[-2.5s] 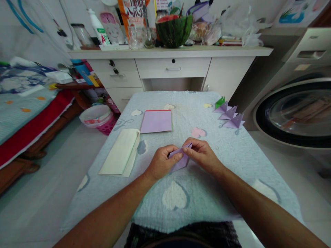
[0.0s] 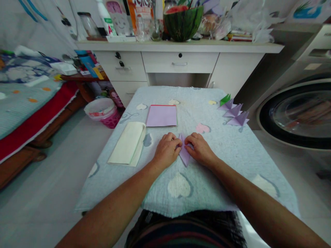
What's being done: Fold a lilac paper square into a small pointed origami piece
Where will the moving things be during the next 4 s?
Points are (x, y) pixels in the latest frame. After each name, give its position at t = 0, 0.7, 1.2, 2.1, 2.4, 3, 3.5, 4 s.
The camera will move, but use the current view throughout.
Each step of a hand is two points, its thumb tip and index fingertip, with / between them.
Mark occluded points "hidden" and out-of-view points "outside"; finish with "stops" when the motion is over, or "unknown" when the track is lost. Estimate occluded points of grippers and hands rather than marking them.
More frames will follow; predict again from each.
left hand: (180, 148)/(182, 148) (178, 147)/(183, 147) (177, 148)/(183, 148) (181, 152)/(183, 148) (180, 148)/(178, 148) (179, 145)/(177, 147) (179, 144)/(176, 147) (179, 145)/(184, 141)
right hand: (187, 146)/(185, 145) (191, 145)/(187, 138) (184, 156)/(185, 135) (188, 147)/(189, 149) (188, 146)/(188, 148) (187, 144)/(189, 147) (187, 144)/(189, 146) (187, 144)/(186, 144)

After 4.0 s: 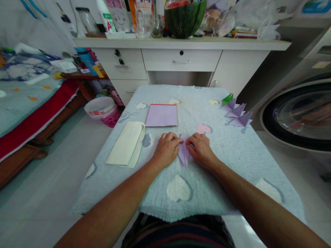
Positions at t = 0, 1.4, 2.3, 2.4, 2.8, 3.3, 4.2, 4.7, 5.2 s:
folded lilac origami paper: (184, 151) (183, 151) (183, 151) (184, 152) (183, 152) (181, 148) (181, 150) (180, 150) (179, 143)
left hand: (179, 146)/(185, 142) (178, 148)/(182, 138) (177, 148)/(182, 137) (176, 148)/(182, 136) (177, 148)/(180, 147) (184, 143)/(181, 147) (178, 143)/(179, 140) (172, 154)/(179, 149) (178, 148)/(175, 151)
right hand: (188, 145)/(186, 145) (189, 146)/(187, 130) (185, 145)/(187, 130) (188, 144)/(189, 133) (187, 148)/(189, 146) (184, 150)/(183, 141) (188, 150)/(182, 148) (188, 152)/(182, 150) (185, 146)/(184, 148)

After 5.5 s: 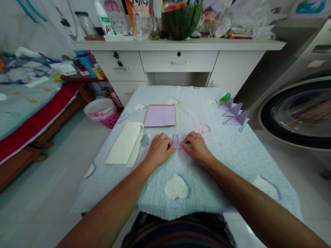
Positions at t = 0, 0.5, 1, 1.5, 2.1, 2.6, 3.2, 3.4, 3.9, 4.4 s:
folded lilac origami paper: (177, 143) (177, 142) (177, 143) (177, 143) (177, 143) (177, 143) (177, 143) (178, 142) (180, 150) (181, 149)
left hand: (176, 146)/(172, 149) (175, 146)/(175, 142) (174, 146)/(179, 140) (176, 147)/(179, 140) (173, 147)/(179, 140) (171, 148)/(178, 139) (171, 141)/(173, 139) (174, 143)/(173, 139) (175, 147)/(177, 146) (175, 148)/(178, 147)
right hand: (182, 143)/(183, 146) (182, 144)/(184, 145) (180, 145)/(181, 143) (179, 146)/(182, 143) (180, 145)/(181, 142) (182, 144)/(182, 143) (189, 143)/(183, 142) (185, 142)/(183, 141) (187, 147)/(184, 146) (190, 148)/(184, 138)

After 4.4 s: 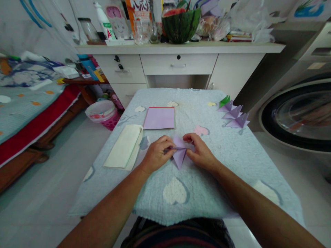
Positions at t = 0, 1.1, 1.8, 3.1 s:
left hand: (173, 151)/(177, 150) (177, 146)/(176, 146) (174, 144)/(176, 145) (170, 146)/(174, 138)
right hand: (189, 151)/(183, 141) (187, 141)/(185, 136) (185, 145)/(184, 143) (193, 144)/(189, 139)

